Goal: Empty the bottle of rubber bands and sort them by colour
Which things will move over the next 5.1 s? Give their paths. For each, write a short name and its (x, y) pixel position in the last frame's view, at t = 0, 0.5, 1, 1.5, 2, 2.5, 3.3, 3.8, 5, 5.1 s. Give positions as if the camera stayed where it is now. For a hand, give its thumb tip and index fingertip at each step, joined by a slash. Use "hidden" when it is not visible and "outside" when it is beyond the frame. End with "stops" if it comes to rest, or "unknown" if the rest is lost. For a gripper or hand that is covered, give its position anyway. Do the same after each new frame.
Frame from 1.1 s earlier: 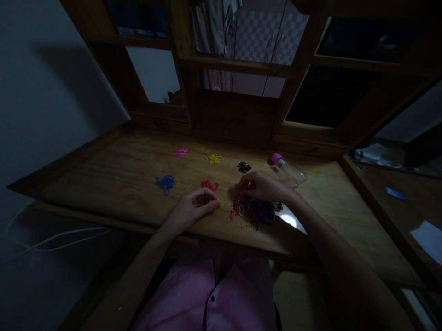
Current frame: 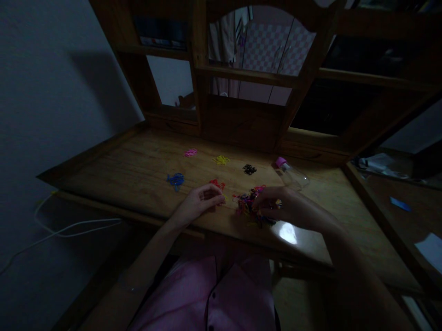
yellow rubber band: (224, 200) (224, 198) (225, 202) (226, 198) (227, 198) (223, 161) hidden hidden hidden hidden
yellow rubber band: hidden hidden (244, 212) (230, 159) (222, 153) hidden hidden hidden hidden hidden
left hand: (225, 197)/(222, 197) (225, 198)/(222, 197) (225, 200)/(223, 198) (225, 200)/(223, 198) (225, 200)/(224, 200) (223, 165)/(223, 163) (219, 166)/(219, 166) (260, 190)/(269, 191) (262, 192)/(261, 193) (262, 192)/(261, 192)
right hand: (262, 209)/(253, 208) (255, 226)/(248, 221) (253, 213)/(249, 214) (234, 159)/(229, 158) (231, 152)/(222, 152) (276, 153)/(267, 155) (284, 165)/(275, 167) stops

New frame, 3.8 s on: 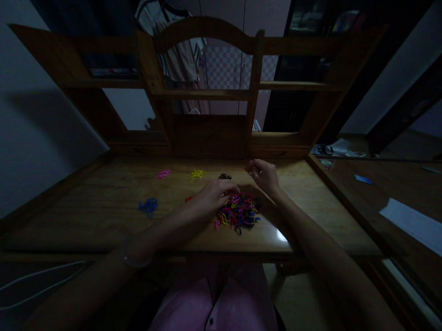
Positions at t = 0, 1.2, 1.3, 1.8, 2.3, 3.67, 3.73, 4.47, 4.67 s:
pink rubber band: hidden (235, 198) (235, 196) (233, 195) (235, 187) (238, 189) (237, 189) (203, 169) (177, 167)
left hand: (233, 197)/(241, 196) (236, 198)/(236, 199) (236, 198)/(236, 198) (232, 197)/(233, 196) (237, 187)/(237, 188) (239, 189)/(241, 186) (239, 189)/(241, 186) (199, 168)/(202, 164) (173, 167)/(175, 162)
right hand: (254, 167)/(248, 171) (253, 168)/(247, 171) (254, 168)/(247, 171) (253, 168)/(247, 171) (254, 167)/(248, 171) (249, 174)/(242, 176) (247, 176)/(240, 178) (246, 170)/(244, 176) (245, 169)/(243, 176)

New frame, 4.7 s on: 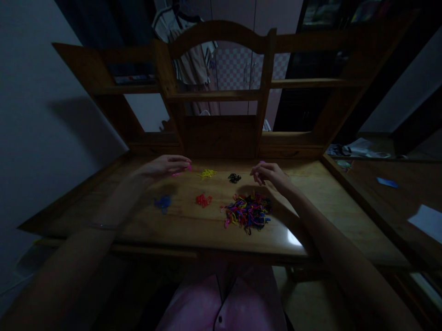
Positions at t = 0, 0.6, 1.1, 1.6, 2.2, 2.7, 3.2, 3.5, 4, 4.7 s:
left hand: (186, 166)/(187, 161) (170, 161)/(169, 158) (230, 215)/(236, 208) (240, 221)/(248, 221) (242, 217)/(245, 217) (263, 221)/(265, 220) (263, 218)/(264, 219) (254, 207)/(254, 205) (242, 202)/(241, 200) (239, 204)/(238, 202)
right hand: (256, 169)/(254, 175) (255, 171)/(253, 177) (260, 163)/(257, 170) (259, 163)/(258, 170) (259, 163)/(258, 170) (258, 163)/(257, 171) (258, 163)/(258, 171) (255, 168)/(253, 174) (243, 199)/(238, 194) (253, 205)/(249, 199)

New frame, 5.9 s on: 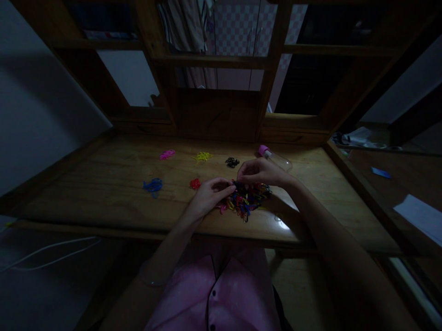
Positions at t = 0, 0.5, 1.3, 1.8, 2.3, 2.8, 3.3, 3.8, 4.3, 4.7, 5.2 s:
blue rubber band: hidden (235, 183) (238, 185) (248, 175) (251, 178) (254, 181) (257, 185) (255, 177) (251, 173) (184, 174) (151, 178)
blue rubber band: hidden hidden hidden hidden hidden hidden hidden hidden (208, 187) (148, 185) hidden
left hand: (237, 187)/(234, 187) (237, 186)/(235, 187) (233, 181)/(238, 186) (235, 185)/(235, 185) (239, 190)/(236, 189) (240, 191)/(238, 189) (244, 199)/(247, 197) (248, 208)/(248, 207) (200, 190)/(201, 189) (143, 187)/(142, 185) (134, 190)/(141, 185)
right hand: (241, 181)/(239, 180) (243, 181)/(241, 177) (241, 189)/(239, 183) (251, 177)/(250, 171) (256, 200)/(253, 198) (254, 195)/(251, 197) (261, 187)/(259, 184) (258, 178)/(257, 174) (253, 174)/(252, 171) (183, 175)/(187, 174) (151, 172)/(154, 176)

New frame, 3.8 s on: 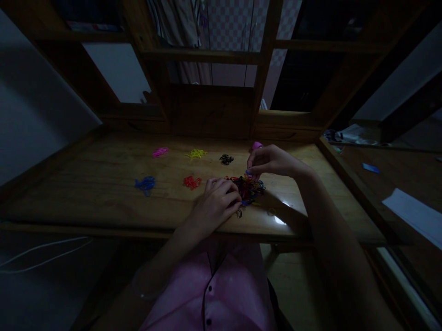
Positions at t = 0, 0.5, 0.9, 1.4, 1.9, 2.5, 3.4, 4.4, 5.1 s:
blue rubber band: (248, 173) (244, 169) (177, 171) (143, 176) hidden hidden hidden hidden hidden
blue rubber band: hidden (201, 184) (140, 184) hidden hidden hidden hidden hidden hidden
left hand: (241, 203)/(242, 203) (193, 187)/(194, 186) (134, 185)/(134, 183) (125, 188)/(132, 184) (119, 192)/(128, 186) (207, 205)/(218, 197) (196, 199)/(202, 189) (205, 200)/(208, 193) (199, 195)/(204, 195)
right hand: (250, 173)/(250, 170) (246, 170)/(246, 168) (175, 172)/(179, 171) (142, 170)/(146, 174) (267, 181)/(266, 176) (267, 192)/(263, 193) (215, 183)/(204, 179) (204, 201)/(203, 196) (202, 198)/(206, 192)

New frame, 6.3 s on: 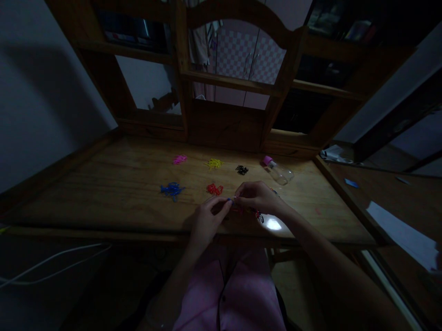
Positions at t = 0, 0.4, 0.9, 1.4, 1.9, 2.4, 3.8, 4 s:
pink rubber band: (235, 200) (233, 198) (227, 184) (189, 158) (181, 166) stops
black rubber band: (231, 199) (230, 199) (229, 202) (231, 205) (226, 199) (229, 188) (248, 165) hidden
left hand: (230, 203)/(232, 202) (231, 202)/(231, 204) (230, 205)/(230, 206) (230, 209)/(232, 207) (230, 205)/(231, 201) (227, 203)/(230, 204) (232, 205)/(236, 205) (237, 211)/(242, 209)
right hand: (236, 201)/(236, 200) (235, 200)/(235, 199) (230, 185)/(228, 183) (195, 158)/(189, 152) (227, 200)/(227, 199) (228, 188)/(228, 187) (253, 168)/(249, 164) (257, 172)/(253, 169)

